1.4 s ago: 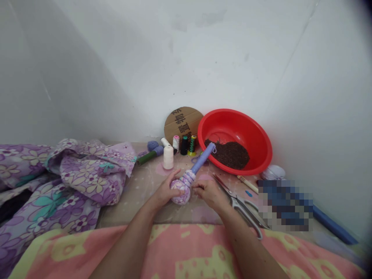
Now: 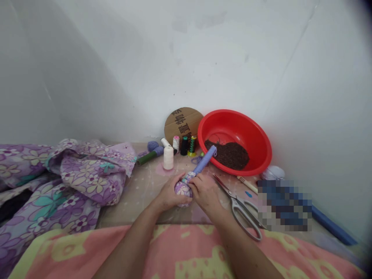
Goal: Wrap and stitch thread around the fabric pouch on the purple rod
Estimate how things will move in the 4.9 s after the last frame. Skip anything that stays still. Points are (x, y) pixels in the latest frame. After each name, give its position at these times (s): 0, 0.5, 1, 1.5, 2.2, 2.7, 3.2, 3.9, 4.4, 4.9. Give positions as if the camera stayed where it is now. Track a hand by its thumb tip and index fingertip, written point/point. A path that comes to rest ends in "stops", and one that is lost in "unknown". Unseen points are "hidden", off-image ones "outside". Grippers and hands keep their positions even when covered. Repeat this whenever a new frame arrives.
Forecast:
sewing needle with thread: hidden hidden hidden (200, 174) (216, 168) (194, 184) stops
left hand: (189, 201)/(185, 173) (189, 201)/(188, 175) (189, 201)/(187, 175) (189, 198)/(187, 175) (186, 197)/(185, 175) (184, 195)/(184, 174) stops
right hand: (191, 183)/(190, 185) (189, 181)/(189, 184) (192, 179)/(192, 180) (203, 176)/(201, 175) (219, 170)/(218, 166) (198, 187)/(192, 186) (198, 190)/(192, 190) (196, 187)/(191, 189) (196, 188)/(191, 189) (199, 188)/(194, 190)

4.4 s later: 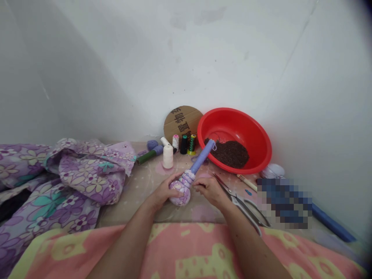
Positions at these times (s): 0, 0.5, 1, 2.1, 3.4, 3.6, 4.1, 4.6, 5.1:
left hand: (183, 195)/(184, 173) (182, 195)/(184, 173) (182, 194)/(184, 173) (182, 194)/(184, 173) (182, 193)/(183, 173) (181, 192)/(182, 172) (185, 195)/(184, 173) (190, 197)/(184, 171) (192, 203)/(186, 170)
right hand: (196, 186)/(191, 188) (199, 187)/(194, 189) (198, 188)/(192, 189) (198, 191)/(193, 192) (194, 188)/(194, 191) (196, 186)/(196, 192) (193, 185)/(193, 191) (193, 181)/(188, 180) (189, 181)/(188, 183)

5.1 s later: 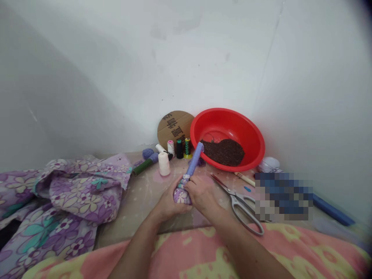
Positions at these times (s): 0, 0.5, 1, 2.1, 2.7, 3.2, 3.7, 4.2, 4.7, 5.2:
sewing needle with thread: hidden hidden hidden (192, 180) (193, 180) (193, 185) (189, 191) (200, 179) (210, 167) (189, 193)
left hand: (191, 209)/(182, 176) (190, 206)/(182, 176) (191, 205)/(183, 176) (190, 205)/(183, 176) (186, 203)/(181, 176) (181, 200)/(178, 177) (180, 199)/(178, 177) (180, 199)/(181, 178) (184, 193)/(183, 194) (176, 185)/(176, 189)
right hand: (187, 187)/(185, 189) (189, 187)/(187, 188) (188, 188)/(186, 189) (193, 181)/(193, 181) (194, 181)/(195, 183) (195, 188)/(193, 187) (191, 193)/(192, 193) (201, 182)/(203, 181) (211, 169)/(212, 169) (190, 195)/(188, 196)

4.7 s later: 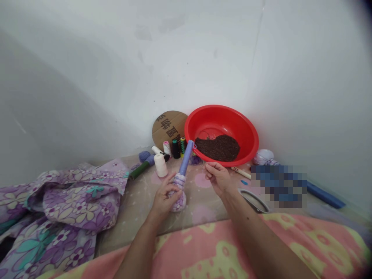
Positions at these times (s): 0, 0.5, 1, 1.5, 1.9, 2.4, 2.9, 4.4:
large silver scissors: (247, 198) (247, 198) (247, 198) (247, 198) (247, 198) (247, 198) (247, 198) (226, 215)
sewing needle with thread: (205, 164) (186, 193) (184, 197) (182, 194) (185, 183) (200, 176) hidden hidden
left hand: (181, 193)/(181, 193) (173, 185)/(174, 190) (174, 185)/(173, 190) (174, 185)/(174, 190) (171, 183)/(170, 189) (170, 181)/(170, 185) (174, 183)/(174, 188) (169, 181)/(171, 183)
right hand: (206, 167)/(207, 167) (187, 194)/(186, 195) (185, 198)/(183, 200) (183, 195)/(183, 197) (188, 186)/(183, 186) (204, 179)/(198, 177) (220, 184)/(215, 184) (233, 216)/(227, 200)

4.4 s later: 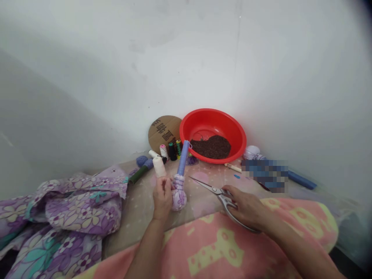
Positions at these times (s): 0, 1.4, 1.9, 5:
large silver scissors: (221, 194) (210, 194) (214, 175) (215, 175)
left hand: (169, 180)/(171, 182) (162, 178)/(166, 177) (165, 178)/(168, 179) outside
right hand: (229, 205)/(223, 192) (218, 203)/(211, 190) (219, 181)/(215, 172) unknown

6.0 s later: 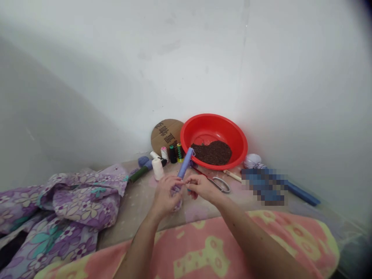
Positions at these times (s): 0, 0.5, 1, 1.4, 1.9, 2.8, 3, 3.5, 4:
small blue needle threader: (199, 184) (192, 189) (189, 189) (185, 188) (185, 188) hidden hidden hidden hidden
sewing needle with thread: hidden hidden hidden (188, 194) (181, 184) (181, 184) (177, 185) (176, 177) (185, 184)
left hand: (181, 190)/(184, 185) (185, 200)/(187, 202) (186, 197)/(187, 200) (188, 197)/(192, 196) (179, 187)/(181, 185) (179, 188)/(182, 184) (176, 187)/(179, 183) (175, 178)/(178, 176) (187, 184)/(187, 186)
right hand: (186, 186)/(185, 186) (189, 183)/(189, 184) (186, 183)/(188, 188) (182, 184)/(184, 188) (184, 183)/(183, 185) (182, 183)/(184, 190) (177, 189)/(180, 195) (179, 184)/(182, 189) (183, 181)/(184, 185)

